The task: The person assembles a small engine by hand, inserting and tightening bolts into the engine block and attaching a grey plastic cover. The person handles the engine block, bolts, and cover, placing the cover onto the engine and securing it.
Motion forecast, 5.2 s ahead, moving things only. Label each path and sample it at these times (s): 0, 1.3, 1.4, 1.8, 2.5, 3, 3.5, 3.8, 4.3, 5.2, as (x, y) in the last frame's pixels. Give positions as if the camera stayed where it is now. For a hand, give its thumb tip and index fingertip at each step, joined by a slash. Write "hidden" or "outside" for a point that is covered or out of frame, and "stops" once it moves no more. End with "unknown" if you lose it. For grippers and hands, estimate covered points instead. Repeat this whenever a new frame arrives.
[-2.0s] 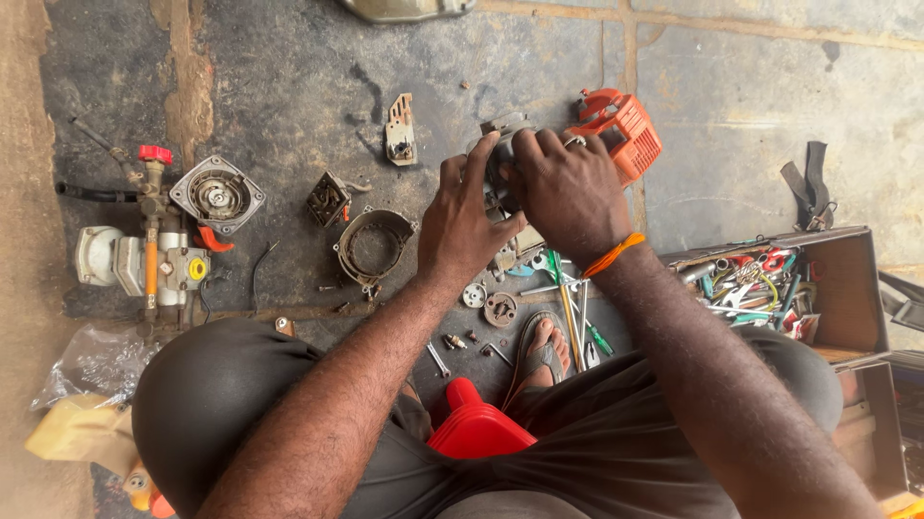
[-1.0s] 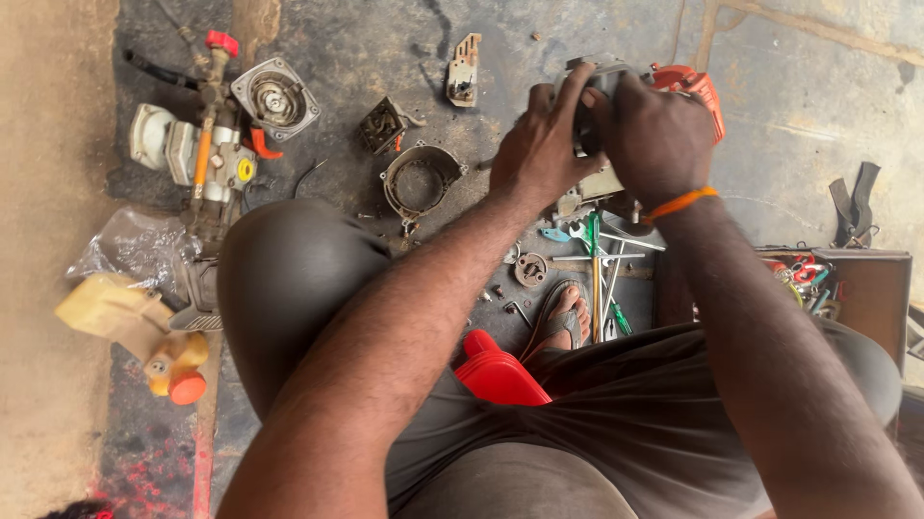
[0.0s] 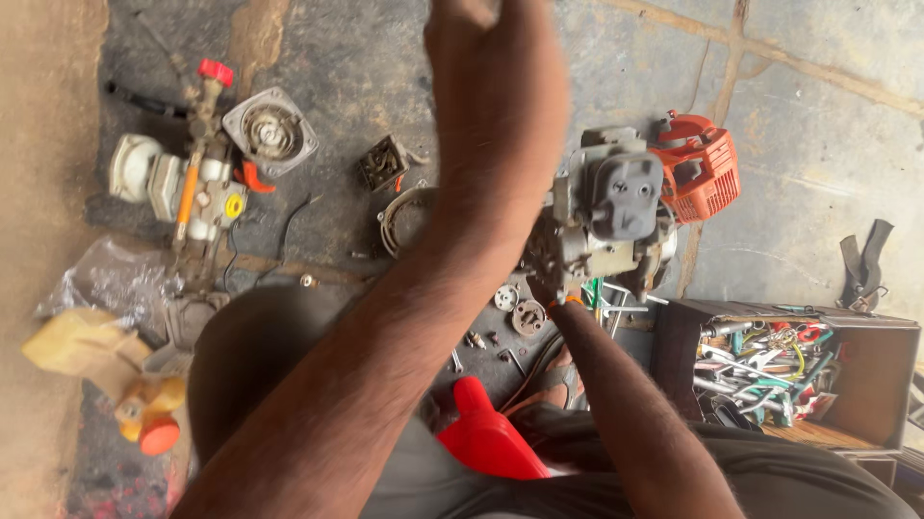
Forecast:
long dark bolt: hidden hidden hidden (713, 214) (649, 194) (640, 189) (631, 190) stops
left hand: outside/(516, 12) (639, 94)/(581, 86) (641, 101)/(582, 92) (620, 242)/(600, 127) (588, 247)/(594, 136) (592, 247)/(593, 138) (599, 250)/(596, 137) (607, 250)/(597, 136) (595, 254)/(597, 129) (599, 208)/(591, 154)
right hand: (517, 257)/(523, 248) outside outside (739, 264)/(729, 229) (656, 211)/(659, 192) (640, 207)/(645, 185) (625, 201)/(636, 185) (625, 198)/(641, 190) (635, 176)/(664, 180) (609, 186)/(631, 198)

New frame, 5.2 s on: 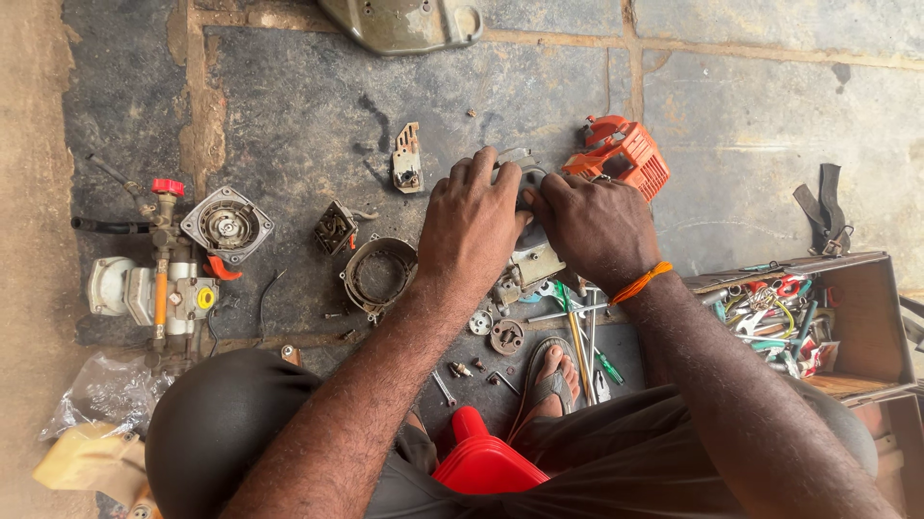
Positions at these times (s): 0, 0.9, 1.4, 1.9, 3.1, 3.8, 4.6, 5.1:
left hand: (529, 221)/(506, 176) (516, 199)/(502, 165) (512, 198)/(496, 171) (514, 210)/(507, 173) (508, 213)/(501, 177) stops
right hand: (528, 200)/(555, 205) (529, 202)/(557, 195) (542, 203)/(559, 187) (562, 167)/(589, 177) (534, 194)/(562, 197) stops

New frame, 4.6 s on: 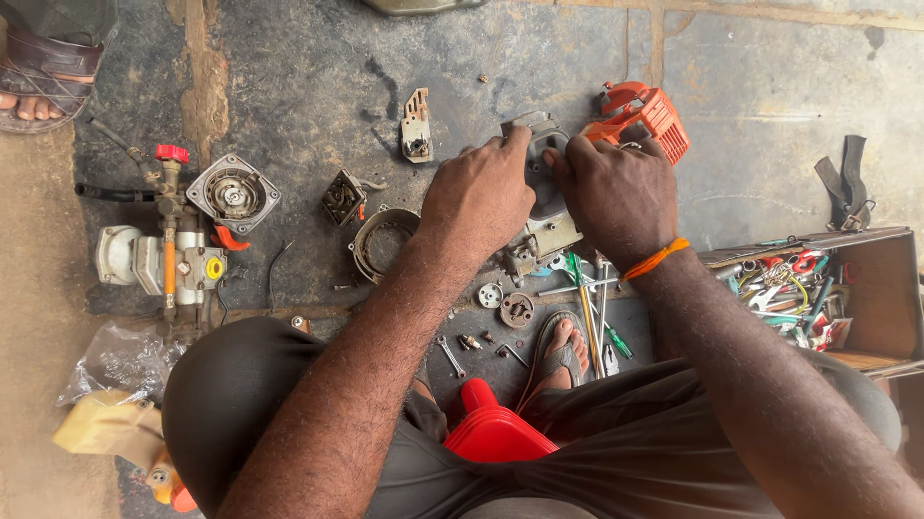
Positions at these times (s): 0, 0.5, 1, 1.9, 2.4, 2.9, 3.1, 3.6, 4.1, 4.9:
grey plastic cover: (543, 176) (542, 174) (539, 176) (539, 173) (534, 170) (526, 166) (524, 168) (526, 161) (543, 169) (538, 185)
small metal engine block: (546, 229) (546, 229) (546, 229) (546, 229) (546, 229) (529, 228) (528, 232) (526, 227) (541, 221) (541, 221)
left hand: (517, 183)/(512, 135) (516, 183)/(510, 133) (518, 221)/(514, 124) (523, 219)/(509, 121) (521, 219)/(507, 123) (521, 219)/(506, 124) (522, 218)/(507, 124) (517, 215)/(499, 119) (524, 218)/(514, 100) (528, 226)/(481, 105)
right hand: (551, 160)/(582, 172) (550, 158)/(579, 173) (554, 162)/(574, 163) (551, 163)/(576, 161) (545, 158)/(571, 170) (522, 186)/(540, 160) (529, 183)/(539, 160) (513, 181)/(542, 168) (759, 213)/(756, 166) (745, 404)/(764, 388)

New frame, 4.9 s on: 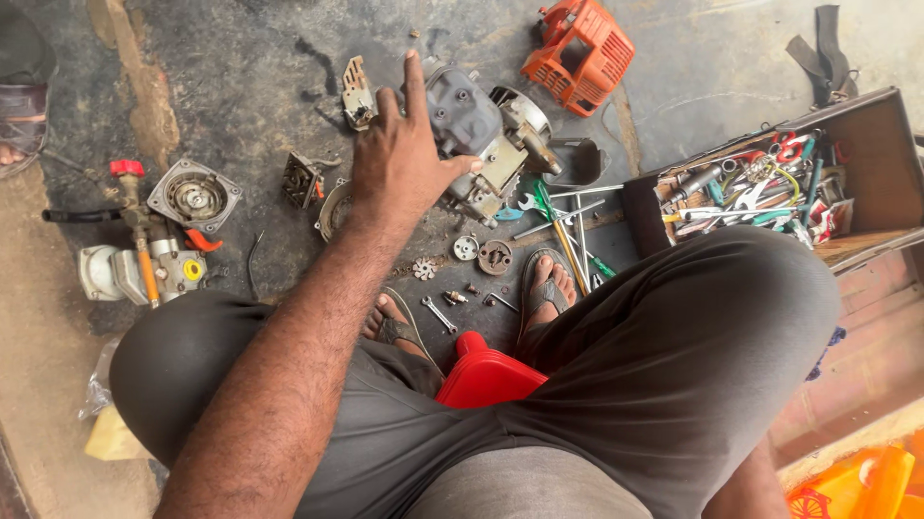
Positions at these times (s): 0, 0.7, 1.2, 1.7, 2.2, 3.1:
grey plastic cover: (462, 114) (462, 114) (462, 114) (462, 114) (462, 114) (483, 126)
blue-handled screwdriver: (508, 215) (508, 215) (564, 189) (641, 154) (752, 103) (413, 57)
left hand: (479, 167)/(400, 52) (197, 278)/(101, 228) (164, 372)/(147, 361) (187, 328)/(129, 320) (447, 82)/(393, 11) (481, 111)/(484, 97)
right hand: (753, 308)/(772, 290) (521, 236)/(513, 201) (521, 232)/(510, 218) (531, 255)/(536, 225) (747, 114)/(747, 74) (522, 82)/(488, 49)

